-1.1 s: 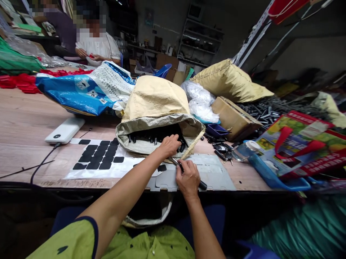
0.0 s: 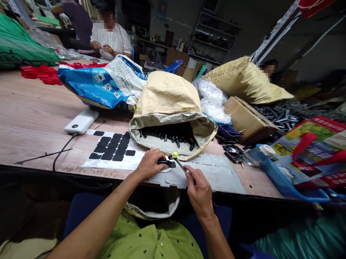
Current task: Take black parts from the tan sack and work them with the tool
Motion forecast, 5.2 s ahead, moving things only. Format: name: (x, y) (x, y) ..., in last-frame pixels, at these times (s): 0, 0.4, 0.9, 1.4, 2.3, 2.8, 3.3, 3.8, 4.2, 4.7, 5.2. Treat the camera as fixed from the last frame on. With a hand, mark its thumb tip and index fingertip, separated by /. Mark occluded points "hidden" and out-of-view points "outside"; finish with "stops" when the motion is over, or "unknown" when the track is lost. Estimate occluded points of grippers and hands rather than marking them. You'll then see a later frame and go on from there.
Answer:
small mallet with yellow tip and black grip: (188, 173) (188, 174) (192, 165) (192, 167) stops
black pen-shaped part: hidden hidden hidden hidden hidden hidden hidden hidden hidden (154, 141) (162, 164)
handful of black pen-shaped parts: hidden hidden hidden hidden hidden hidden (150, 131) (168, 142) (168, 143) (163, 143) (163, 143)
left hand: (167, 166)/(166, 161) (167, 166)/(166, 161) (167, 161)/(166, 161) (164, 155)/(160, 164) (148, 205)/(145, 205) (154, 131)/(150, 128) (156, 123)/(146, 122) (167, 138)/(163, 134) (160, 138)/(159, 134) (152, 139)/(156, 131) (160, 164)/(166, 155)
right hand: (190, 173)/(185, 165) (188, 175)/(183, 166) (191, 164)/(189, 158) stops

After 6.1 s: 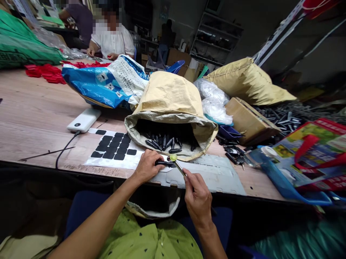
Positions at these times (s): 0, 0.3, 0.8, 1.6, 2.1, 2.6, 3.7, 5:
small mallet with yellow tip and black grip: (187, 178) (185, 178) (188, 173) (194, 173) (195, 173) (195, 173) (195, 173) (179, 179)
left hand: (163, 166)/(164, 162) (163, 166)/(164, 162) (162, 165)/(164, 155) (164, 160)/(163, 166) (145, 198)/(143, 200) (159, 189)/(160, 191) (160, 161)/(161, 159) (160, 165)/(161, 159)
right hand: (187, 178)/(183, 169) (185, 178)/(180, 168) (188, 171)/(185, 164) (192, 171)/(190, 165) (192, 171)/(190, 165) (192, 171)/(190, 166) (193, 171)/(190, 167) (179, 176)/(174, 168)

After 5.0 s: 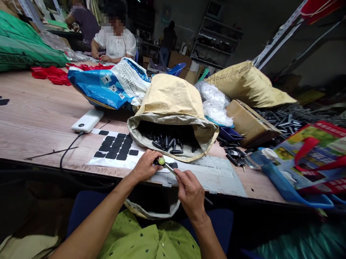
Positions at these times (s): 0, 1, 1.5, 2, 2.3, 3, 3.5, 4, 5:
small mallet with yellow tip and black grip: (181, 179) (195, 174) (197, 175) (197, 175) (198, 175) (198, 175) (187, 176) (179, 176) (195, 173)
black pen-shaped part: (159, 163) (165, 162) (160, 199) hidden hidden hidden hidden hidden hidden
black pen-shaped part: hidden hidden hidden hidden (175, 145) (162, 160) (163, 163) (160, 163) (168, 176)
left hand: (162, 166)/(163, 159) (162, 158)/(159, 166) (156, 197)/(158, 197) (166, 185)/(165, 186) (175, 153)/(176, 152) (160, 161)/(161, 159) (162, 165)/(162, 161) (162, 165)/(160, 162) (164, 175)/(166, 175)
right hand: (181, 176)/(176, 168) (193, 172)/(193, 167) (194, 172)/(193, 167) (194, 172)/(193, 168) (194, 173)/(193, 168) (197, 174)/(195, 168) (187, 177)/(183, 168) (180, 174)/(175, 167) (191, 168)/(190, 164)

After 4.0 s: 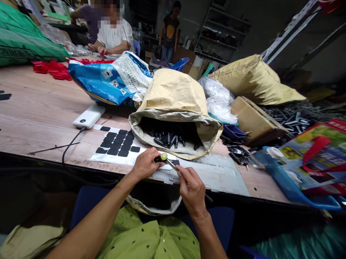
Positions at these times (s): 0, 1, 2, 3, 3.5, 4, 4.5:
small mallet with yellow tip and black grip: (181, 174) (197, 171) (197, 171) (197, 170) (194, 174) (186, 174) (198, 171)
black pen-shaped part: (162, 160) (169, 173) hidden hidden hidden hidden hidden
black pen-shaped part: hidden hidden (161, 143) (165, 163) stops
left hand: (163, 162)/(162, 160) (165, 173)/(168, 173) (162, 142)/(164, 141) (165, 164)/(165, 161) stops
right hand: (182, 172)/(177, 165) (193, 166)/(192, 162) (193, 167)/(192, 162) (194, 166)/(192, 162) (194, 173)/(189, 164) (186, 173)/(181, 166) (196, 167)/(194, 163)

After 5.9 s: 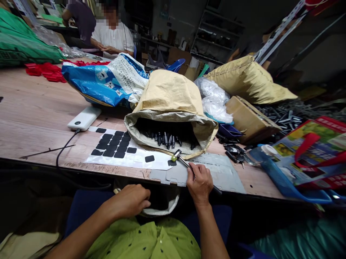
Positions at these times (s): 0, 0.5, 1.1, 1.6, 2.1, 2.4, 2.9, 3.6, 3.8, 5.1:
small mallet with yellow tip and black grip: (194, 171) (195, 172) (195, 171) (191, 173) (185, 175) (180, 175) (192, 172) stops
black pen-shaped part: hidden (165, 138) (162, 161) (165, 162) (163, 162) (160, 161) (163, 163) (165, 161) (165, 161) hidden
left hand: (148, 201)/(146, 204) (170, 141)/(162, 143) (158, 164)/(157, 162) (160, 165)/(161, 161) (160, 165)/(161, 161) (160, 166)/(160, 162) (161, 162)/(160, 162) (160, 154)/(155, 164) (160, 154)/(154, 165) (171, 145)/(168, 146)
right hand: (191, 168)/(190, 163) (191, 168)/(190, 163) (191, 168)/(190, 163) (192, 172)/(189, 164) (185, 175)/(181, 166) (180, 173)/(176, 166) (189, 168)/(188, 164) stops

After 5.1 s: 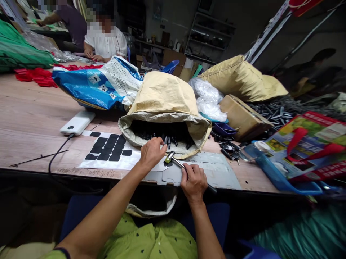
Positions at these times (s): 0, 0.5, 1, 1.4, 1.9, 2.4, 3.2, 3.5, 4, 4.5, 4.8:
small mallet with yellow tip and black grip: (189, 172) (189, 171) (189, 171) (184, 174) (175, 175) (186, 169) stops
black pen-shaped part: (162, 145) (164, 143) (157, 165) (156, 164) (155, 163) (157, 164) (158, 165) (158, 202) hidden hidden hidden
left hand: (166, 146)/(163, 147) (163, 147)/(162, 145) (157, 167)/(156, 164) (156, 166)/(156, 164) (156, 167)/(155, 163) (156, 165)/(156, 163) (155, 162)/(157, 165) (153, 198)/(156, 199) (144, 203)/(143, 204) (174, 142)/(167, 142) (170, 142)/(166, 144)
right hand: (185, 169)/(184, 164) (185, 169)/(184, 164) (186, 168)/(184, 164) (183, 173)/(179, 165) (176, 173)/(172, 166) (183, 165)/(181, 161) stops

